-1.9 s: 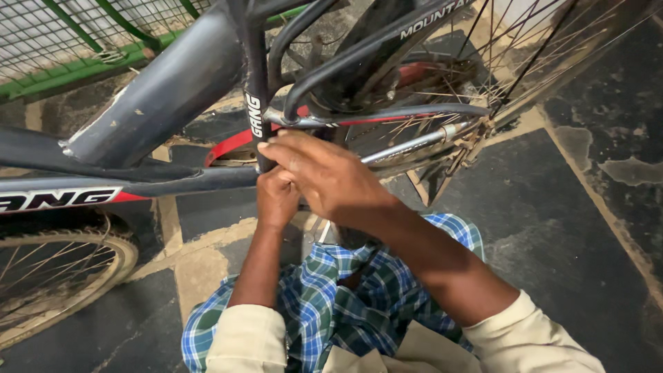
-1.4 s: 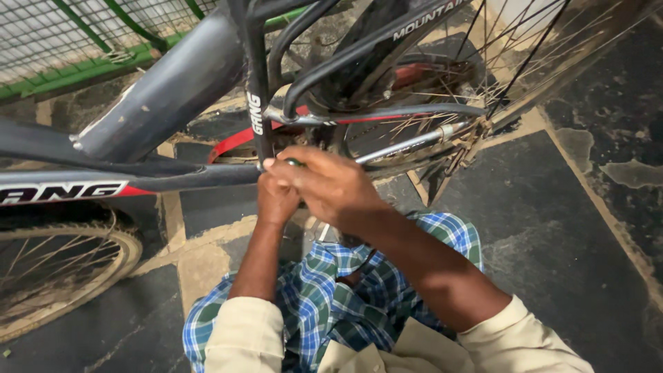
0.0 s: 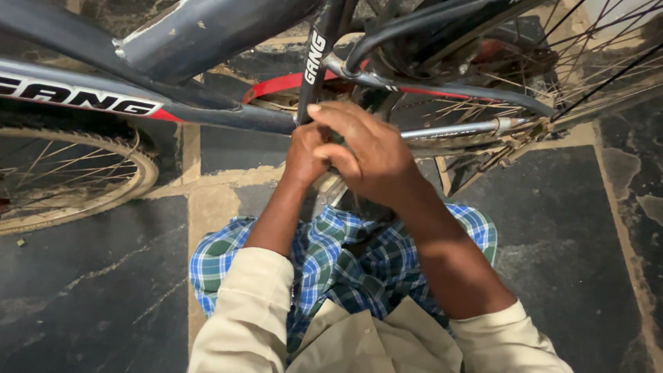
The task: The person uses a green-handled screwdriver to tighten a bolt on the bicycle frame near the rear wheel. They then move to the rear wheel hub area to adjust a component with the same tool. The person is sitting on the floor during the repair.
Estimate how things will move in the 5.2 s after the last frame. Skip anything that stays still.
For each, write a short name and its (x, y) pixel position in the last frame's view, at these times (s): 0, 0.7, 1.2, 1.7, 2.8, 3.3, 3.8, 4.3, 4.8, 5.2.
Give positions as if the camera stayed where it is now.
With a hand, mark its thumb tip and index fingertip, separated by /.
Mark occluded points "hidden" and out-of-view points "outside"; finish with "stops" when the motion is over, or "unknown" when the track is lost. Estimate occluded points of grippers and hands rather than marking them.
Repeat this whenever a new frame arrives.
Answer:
green-handled screwdriver: hidden hidden hidden (339, 150) (348, 115) (346, 116) (355, 105) (336, 164) (335, 154) (334, 146)
left hand: (341, 140)/(339, 127) (349, 147)/(345, 122) (344, 139)/(345, 124) (346, 140)/(347, 121) (329, 125)/(338, 104) (328, 130)/(338, 111) (337, 131)/(342, 120) (344, 154)/(347, 120) (337, 136)/(342, 120) (344, 143)/(342, 122)
right hand: (317, 148)/(317, 110) (334, 155)/(323, 133) (339, 142)/(335, 119) (325, 153)/(332, 130) (358, 120)/(342, 91) (338, 129)/(341, 98) (338, 119)/(354, 93) (321, 191)/(326, 163) (335, 168)/(313, 143) (319, 155)/(322, 127)

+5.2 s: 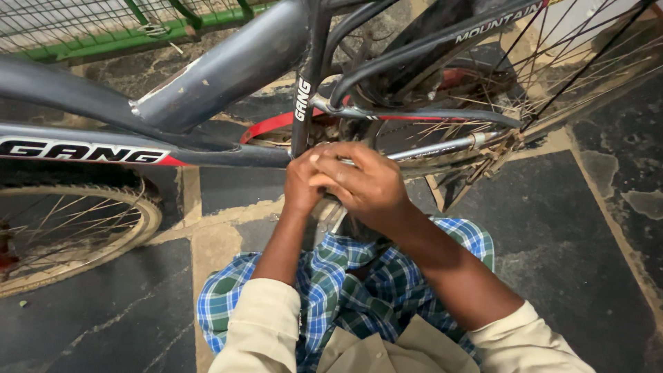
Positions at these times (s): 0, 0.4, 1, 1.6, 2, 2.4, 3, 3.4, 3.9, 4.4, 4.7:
green-handled screwdriver: (327, 172) (326, 164) (326, 174) (344, 171) (326, 177) (337, 168) (333, 169) (339, 186) (341, 176) hidden hidden
right hand: (314, 181)/(315, 157) (326, 169)/(322, 149) (320, 176)/(320, 156) (335, 174)/(342, 157) (317, 197)/(299, 177) (340, 171)/(331, 147) (330, 191)/(320, 174) (313, 200)/(335, 175) (321, 188)/(345, 168) (320, 187)/(330, 168) (315, 201)/(312, 171)

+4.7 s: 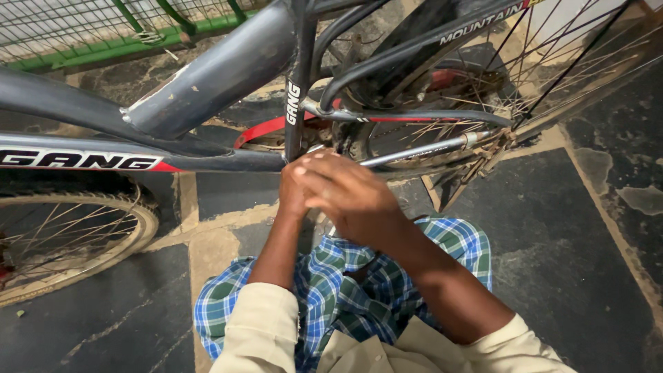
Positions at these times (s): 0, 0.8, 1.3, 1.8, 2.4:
right hand: (308, 203)/(304, 174) (317, 206)/(308, 191) (311, 186)/(321, 162) (316, 180)/(303, 156) (308, 185)/(308, 161)

